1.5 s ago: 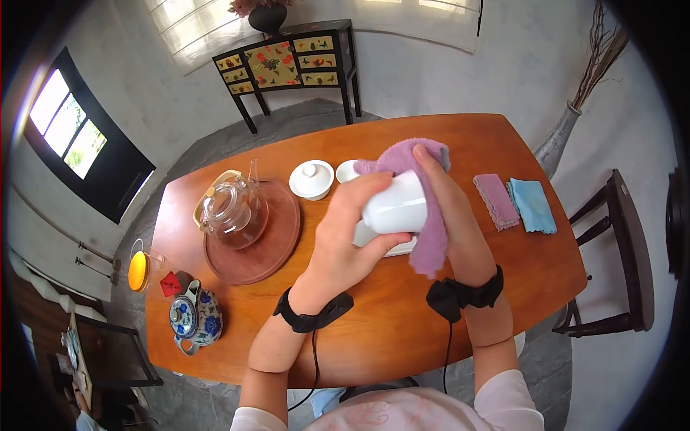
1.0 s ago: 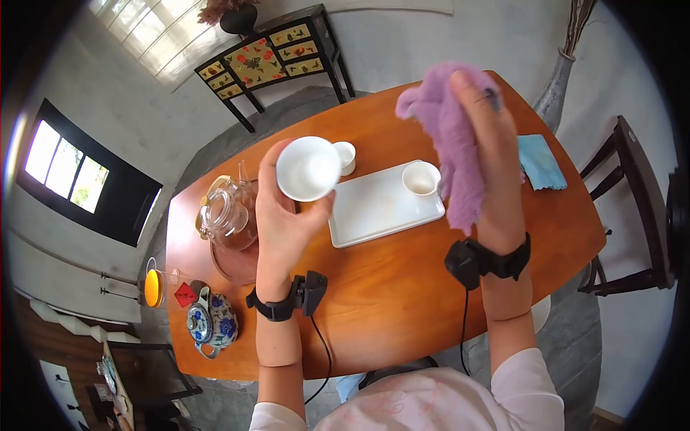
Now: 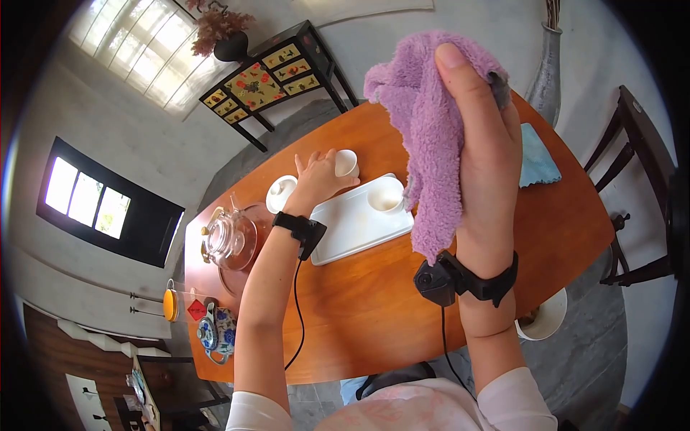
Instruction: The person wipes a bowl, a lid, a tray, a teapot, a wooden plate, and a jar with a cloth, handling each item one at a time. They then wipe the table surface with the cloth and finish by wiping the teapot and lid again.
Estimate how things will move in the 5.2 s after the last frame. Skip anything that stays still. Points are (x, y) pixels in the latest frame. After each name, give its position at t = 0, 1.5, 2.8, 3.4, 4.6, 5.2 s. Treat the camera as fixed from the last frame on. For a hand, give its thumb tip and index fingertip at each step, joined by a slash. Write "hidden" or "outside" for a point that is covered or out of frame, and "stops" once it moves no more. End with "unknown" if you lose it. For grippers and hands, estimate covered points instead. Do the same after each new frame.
purple cleaning cloth: (426, 124) (257, 206) (260, 205) (267, 212) (291, 193) (288, 205)
white teacup: (345, 164) hidden hidden hidden (329, 167) (329, 167)
white teacup: (386, 196) (235, 212) (258, 227) (274, 242) (275, 221) (278, 234)
left hand: (354, 180)/(334, 155) (251, 234)/(225, 192) (274, 238)/(237, 196) (243, 214)/(293, 231) (265, 236)/(255, 200) (251, 230)/(282, 214)
right hand: (456, 47)/(429, 72) (247, 232)/(251, 189) (257, 212)/(252, 187) (279, 221)/(256, 208) (284, 203)/(277, 186) (282, 212)/(274, 196)

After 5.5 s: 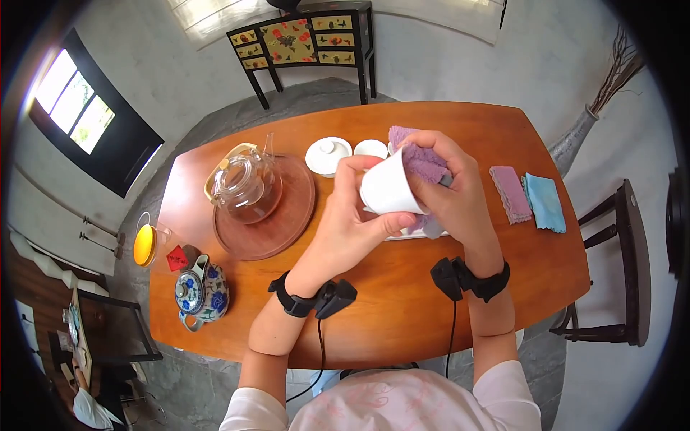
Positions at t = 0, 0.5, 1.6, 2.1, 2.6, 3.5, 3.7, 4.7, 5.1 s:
purple cleaning cloth: (423, 162) (465, 149) (413, 157) (420, 187) (430, 190) (614, 194) (622, 202) (546, 175) (424, 218)
white teacup: (390, 186) (394, 189) (410, 213) (389, 181) (376, 181) (443, 151) stops
white rectangular tray: (408, 232) (408, 232) (408, 232) (408, 232) (408, 232) (408, 232) (408, 232) (408, 232) (382, 223)
left hand: (410, 214)/(388, 166) (356, 162)/(406, 189) (401, 209)/(404, 199) (402, 219)/(393, 204) (379, 218)/(380, 205) (445, 162)/(441, 158) (444, 167)/(439, 162) (359, 218)/(341, 217) (353, 234)/(339, 227)
right hand: (403, 172)/(405, 146) (444, 155)/(460, 122) (431, 136)/(410, 140) (419, 165)/(408, 143) (427, 154)/(413, 149) (627, 170)/(615, 166) (631, 192)/(618, 183) (571, 145)/(541, 132) (426, 227)/(423, 212)

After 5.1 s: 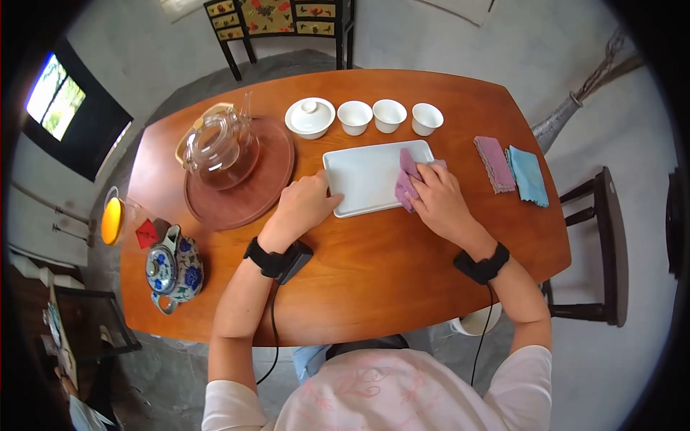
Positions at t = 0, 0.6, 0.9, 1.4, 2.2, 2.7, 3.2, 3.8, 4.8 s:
purple cleaning cloth: (411, 181) (352, 165) (371, 158) (336, 157) (346, 191) (423, 180) (418, 177) (406, 197) (414, 204)
left hand: (336, 197)/(321, 190) (333, 197)/(323, 172) (333, 197)/(322, 175) (332, 199)/(320, 183) (329, 193)/(324, 180) (332, 192)/(331, 173) (344, 215)/(345, 216) (352, 212)/(348, 212) (341, 223)/(341, 216)
right hand: (413, 190)/(410, 176) (371, 180)/(366, 178) (379, 174)/(371, 172) (349, 175)/(337, 163) (354, 190)/(349, 193) (429, 192)/(426, 194) (415, 185)/(415, 184) (415, 212)/(404, 204) (422, 217)/(417, 213)

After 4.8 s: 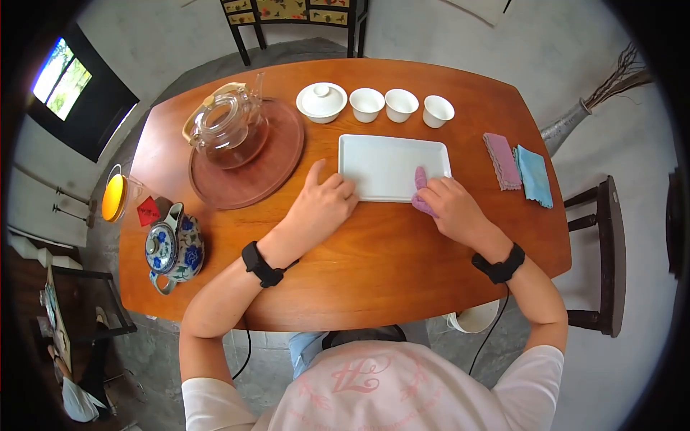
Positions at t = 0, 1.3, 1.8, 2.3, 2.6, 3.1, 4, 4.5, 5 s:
purple cleaning cloth: (422, 194) (455, 177) (362, 161) (397, 157) (368, 151) (425, 139) (429, 110) (470, 89) (412, 129)
white rectangular tray: (394, 169) (404, 173) (420, 154) (408, 151) (420, 151) (407, 154) (381, 137) (390, 101) (318, 55)
left hand: (348, 207)/(349, 201) (389, 187)/(386, 162) (363, 171)/(359, 163) (361, 168)/(356, 161) (364, 168)/(355, 163) (362, 169)/(355, 161) (401, 154)/(397, 131) (371, 134)/(358, 111) (309, 106)/(293, 62)
right hand: (429, 207)/(425, 203) (458, 183)/(451, 164) (382, 176)/(374, 143) (407, 159)/(400, 131) (373, 168)/(368, 138) (421, 146)/(418, 130) (429, 99)/(442, 77) (465, 57)/(449, 43) (427, 98)/(423, 74)

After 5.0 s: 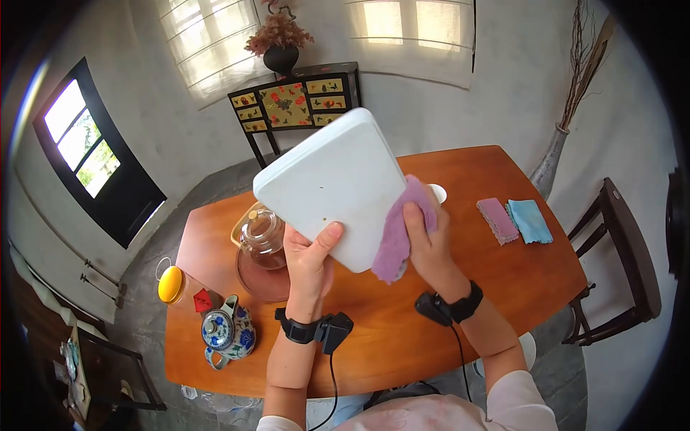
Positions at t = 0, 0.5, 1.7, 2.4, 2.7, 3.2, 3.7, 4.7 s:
purple cleaning cloth: (401, 226) (414, 242) (424, 222) (381, 227) (389, 207) (373, 209) (418, 185) (383, 248)
white rectangular tray: (335, 190) (353, 245) (364, 204) (372, 198) (370, 202) (367, 203) (348, 212) (362, 181)
left hand: (336, 226)/(321, 195) (335, 266)/(315, 223) (321, 238)/(287, 223) (315, 215)/(308, 206) (302, 212)/(312, 205) (293, 210)/(308, 207) (290, 206)/(310, 198) (301, 218)/(315, 205)
right hand: (405, 205)/(402, 186) (402, 237)/(410, 208) (454, 180)/(429, 163) (351, 241)/(348, 197) (351, 227)/(352, 182) (337, 228)/(327, 183) (363, 184)/(364, 141) (405, 203)/(399, 185)

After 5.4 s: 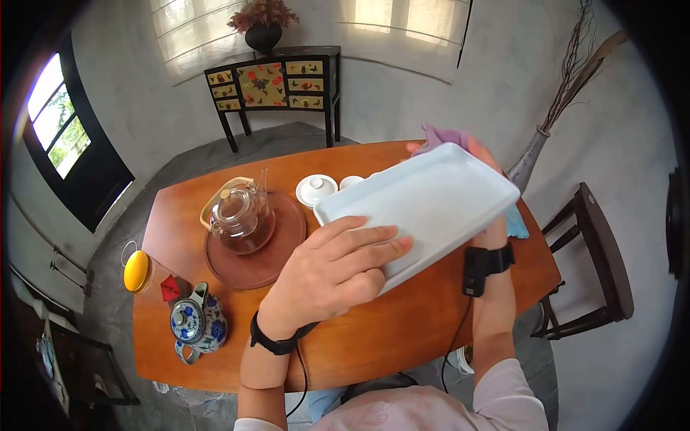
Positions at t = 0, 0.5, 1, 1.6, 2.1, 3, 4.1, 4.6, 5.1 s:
purple cleaning cloth: (444, 139) (488, 170) (451, 178) (383, 203) (391, 229) (335, 194) (413, 224) (428, 242) (424, 242)
white rectangular tray: (418, 212) (410, 189) (351, 211) (357, 249) (360, 246) (331, 290) (335, 188) (383, 243) (382, 244)
left hand: (376, 268)/(357, 279) (340, 220)/(315, 158) (295, 186)/(307, 176) (324, 206)/(331, 199) (329, 214)/(329, 203) (327, 224)/(315, 199) (269, 192)/(276, 176) (343, 234)/(344, 230) (343, 239)/(334, 248)
right hand: (479, 138)/(431, 145) (477, 180)/(468, 168) (465, 160)/(451, 148) (386, 165)/(378, 144) (395, 199)/(399, 183) (312, 242)/(290, 210) (418, 189)/(405, 178) (424, 222)/(425, 225) (424, 228)/(430, 226)

